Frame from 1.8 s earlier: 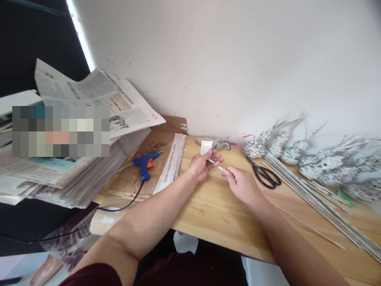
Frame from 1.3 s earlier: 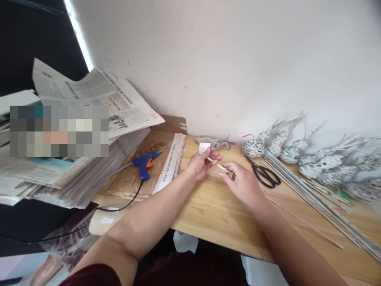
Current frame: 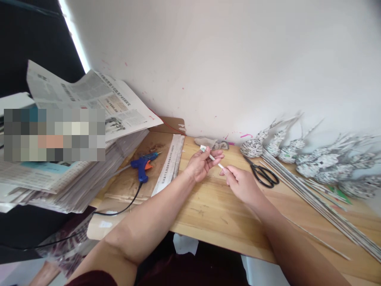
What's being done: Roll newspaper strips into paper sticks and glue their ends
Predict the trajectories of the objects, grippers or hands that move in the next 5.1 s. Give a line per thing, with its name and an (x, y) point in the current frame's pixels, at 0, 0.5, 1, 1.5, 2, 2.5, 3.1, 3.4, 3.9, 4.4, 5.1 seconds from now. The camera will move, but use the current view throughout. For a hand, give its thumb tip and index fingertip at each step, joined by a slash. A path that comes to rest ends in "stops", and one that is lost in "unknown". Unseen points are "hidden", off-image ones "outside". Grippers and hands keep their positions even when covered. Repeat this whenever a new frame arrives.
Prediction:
rolled newspaper strip stick: (221, 166) (221, 165) (226, 164) (222, 167) (212, 174) (207, 171) (207, 167) (206, 167) (211, 171) (218, 174) (221, 181)
left hand: (211, 147)/(214, 152) (209, 147)/(210, 149) (200, 143)/(203, 146) (198, 142)/(203, 147) (184, 139)/(193, 153) (186, 138)/(191, 154) (184, 140)/(193, 150) (186, 139)/(193, 150) (187, 139)/(195, 148) (185, 139)/(193, 147) (184, 139)/(192, 147)
right hand: (226, 170)/(222, 176) (226, 170)/(223, 173) (229, 169)/(228, 169) (228, 172)/(224, 166) (214, 174)/(212, 185) (208, 171)/(209, 181) (209, 172)/(211, 173) (209, 174)/(211, 175) (214, 175)/(214, 180) (221, 181)/(223, 186) (228, 183)/(226, 196)

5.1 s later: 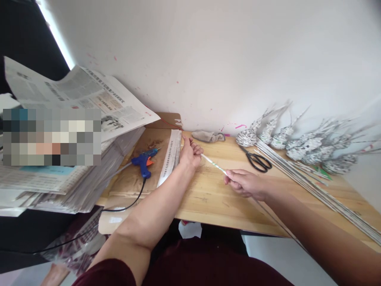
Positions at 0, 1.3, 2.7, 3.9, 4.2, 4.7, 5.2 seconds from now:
rolled newspaper strip stick: (221, 170) (211, 160) (213, 164) (214, 145) (212, 146) (220, 154) (229, 164)
left hand: (183, 133)/(191, 141) (186, 134)/(194, 141) (186, 133)/(195, 140) (208, 145)/(209, 143) (214, 145)/(211, 146) (207, 141)/(206, 143) (202, 140)/(206, 142)
right hand: (228, 171)/(227, 183) (213, 164)/(214, 166) (215, 167)/(214, 177) (215, 146)/(212, 143) (215, 149)/(211, 146) (225, 159)/(220, 154) (237, 170)/(233, 170)

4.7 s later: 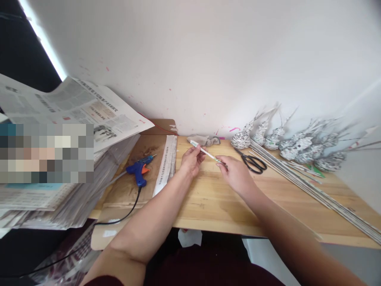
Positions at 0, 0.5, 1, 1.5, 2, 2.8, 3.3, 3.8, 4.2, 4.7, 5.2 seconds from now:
rolled newspaper strip stick: (214, 158) (224, 167) (225, 168) (225, 167) (231, 164) (220, 162) (210, 157) (210, 158) (211, 158) stops
left hand: (201, 145)/(201, 147) (196, 145)/(201, 146) (193, 142)/(198, 145) (193, 142)/(198, 146) (187, 143)/(193, 146) (187, 144)/(193, 146) (189, 144)/(195, 145) (192, 144)/(197, 146) stops
right hand: (220, 163)/(215, 158) (231, 172)/(228, 173) (234, 172)/(232, 180) (231, 171)/(232, 181) (237, 170)/(239, 169) (224, 163)/(223, 171) (212, 159)/(213, 163) (213, 160)/(215, 165) (214, 161)/(216, 163) stops

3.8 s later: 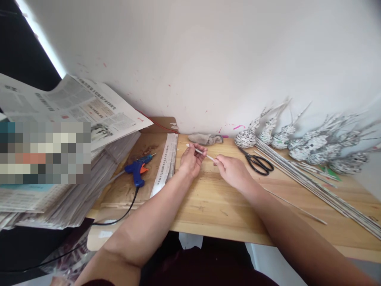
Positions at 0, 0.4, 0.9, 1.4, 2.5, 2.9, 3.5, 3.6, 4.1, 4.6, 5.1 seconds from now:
left hand: (192, 143)/(197, 146) (191, 144)/(197, 146) (193, 144)/(198, 147) (193, 144)/(198, 147) (193, 143)/(198, 146) (195, 142)/(200, 145) (203, 144)/(207, 147) (205, 145)/(209, 149) (215, 154)/(218, 152) (202, 144)/(204, 144) (208, 148)/(207, 146)
right hand: (214, 161)/(216, 166) (215, 162)/(217, 163) (214, 162)/(217, 163) (214, 163)/(216, 161) (215, 161)/(213, 163) (216, 161)/(214, 163) (217, 160)/(213, 161) (217, 160)/(213, 160) (217, 159)/(213, 157) (218, 158)/(215, 159) (217, 160)/(218, 167)

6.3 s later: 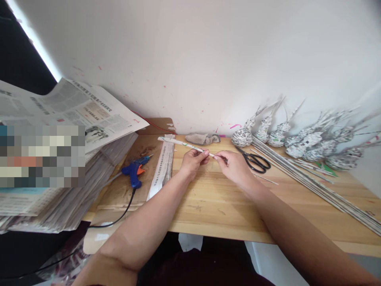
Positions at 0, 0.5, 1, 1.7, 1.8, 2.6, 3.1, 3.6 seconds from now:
left hand: (211, 152)/(207, 151) (210, 150)/(206, 153) (210, 151)/(207, 153) (200, 144)/(196, 148) (198, 143)/(194, 148) (177, 123)/(170, 122) (202, 161)/(199, 153) (192, 155)/(183, 143)
right hand: (216, 157)/(213, 159) (216, 158)/(214, 159) (215, 157)/(213, 157) (219, 155)/(218, 156) (220, 155)/(219, 156) (222, 155)/(221, 157) (221, 154)/(218, 154) (221, 155)/(217, 155)

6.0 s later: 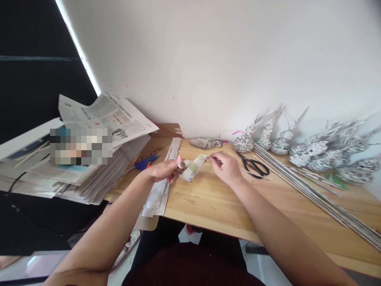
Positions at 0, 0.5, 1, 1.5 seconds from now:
left hand: (183, 161)/(187, 174) (164, 123)/(185, 124) (192, 106)/(193, 111) (179, 91)/(189, 99)
right hand: (212, 159)/(209, 159) (207, 162)/(206, 164) (209, 165)/(207, 167) (210, 168)/(212, 172)

